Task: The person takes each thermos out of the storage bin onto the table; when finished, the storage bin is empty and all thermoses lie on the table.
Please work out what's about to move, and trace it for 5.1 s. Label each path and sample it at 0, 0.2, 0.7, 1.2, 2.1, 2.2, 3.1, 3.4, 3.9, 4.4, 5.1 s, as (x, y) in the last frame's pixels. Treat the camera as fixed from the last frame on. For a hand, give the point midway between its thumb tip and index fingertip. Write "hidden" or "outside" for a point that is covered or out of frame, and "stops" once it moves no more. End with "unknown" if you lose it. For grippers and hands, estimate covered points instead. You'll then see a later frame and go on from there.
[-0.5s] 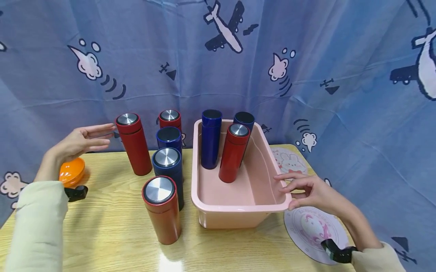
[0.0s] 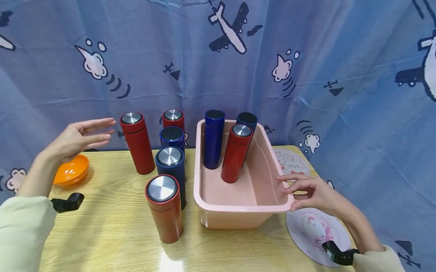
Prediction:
left hand: (121, 131) (125, 130) (136, 128) (180, 93) (290, 62) (296, 71) (266, 104) (261, 105) (259, 112) (264, 120) (268, 134)

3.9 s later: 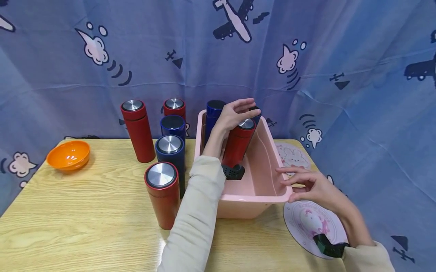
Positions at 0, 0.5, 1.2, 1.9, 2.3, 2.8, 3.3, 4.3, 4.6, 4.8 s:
red thermos with silver lid: (238, 144) (238, 144) (240, 148) (247, 149) (252, 139) (258, 131) (254, 127) (208, 109) (188, 98) (172, 87)
left hand: (262, 105) (267, 113) (270, 127) (265, 135) (270, 119) (273, 106) (270, 104) (219, 80) (194, 66) (177, 54)

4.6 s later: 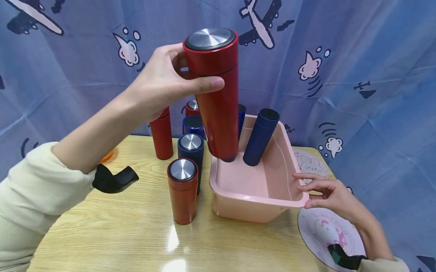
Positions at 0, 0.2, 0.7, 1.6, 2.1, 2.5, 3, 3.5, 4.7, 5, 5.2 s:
red thermos with silver lid: (218, 100) (204, 91) (169, 74) (130, 119) (131, 146) (139, 153) (148, 151) (154, 147) (162, 148) stops
left hand: (225, 70) (211, 59) (167, 41) (132, 102) (133, 133) (142, 140) (153, 139) (161, 135) (167, 137) (166, 137) (165, 134)

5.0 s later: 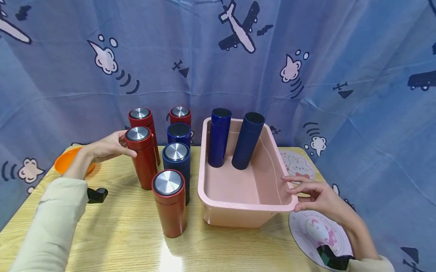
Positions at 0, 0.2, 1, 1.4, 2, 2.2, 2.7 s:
left hand: (150, 145) (148, 143) (125, 139) (108, 127) (141, 114) (161, 92) (259, 52)

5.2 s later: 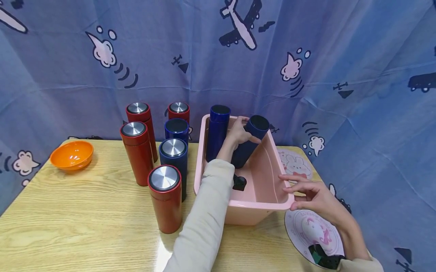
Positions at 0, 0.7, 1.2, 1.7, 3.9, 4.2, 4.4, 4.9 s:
matte navy thermos with black lid: (248, 145) (255, 145) (275, 135) (268, 139) hidden (86, 114) (82, 130) (91, 160)
left hand: (261, 130) (272, 127) (296, 119) (292, 120) unknown

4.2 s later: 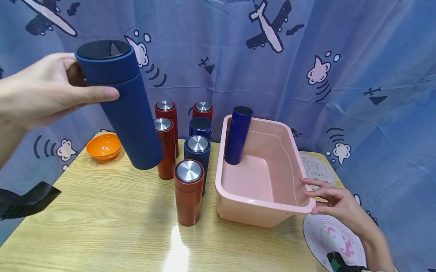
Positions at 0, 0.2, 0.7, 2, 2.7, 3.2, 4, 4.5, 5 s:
matte navy thermos with black lid: (125, 108) (121, 123) (125, 150) (156, 169) stops
left hand: (124, 86) (122, 99) (131, 140) (163, 158) (163, 158) (159, 158) (134, 147) (126, 142) (138, 122)

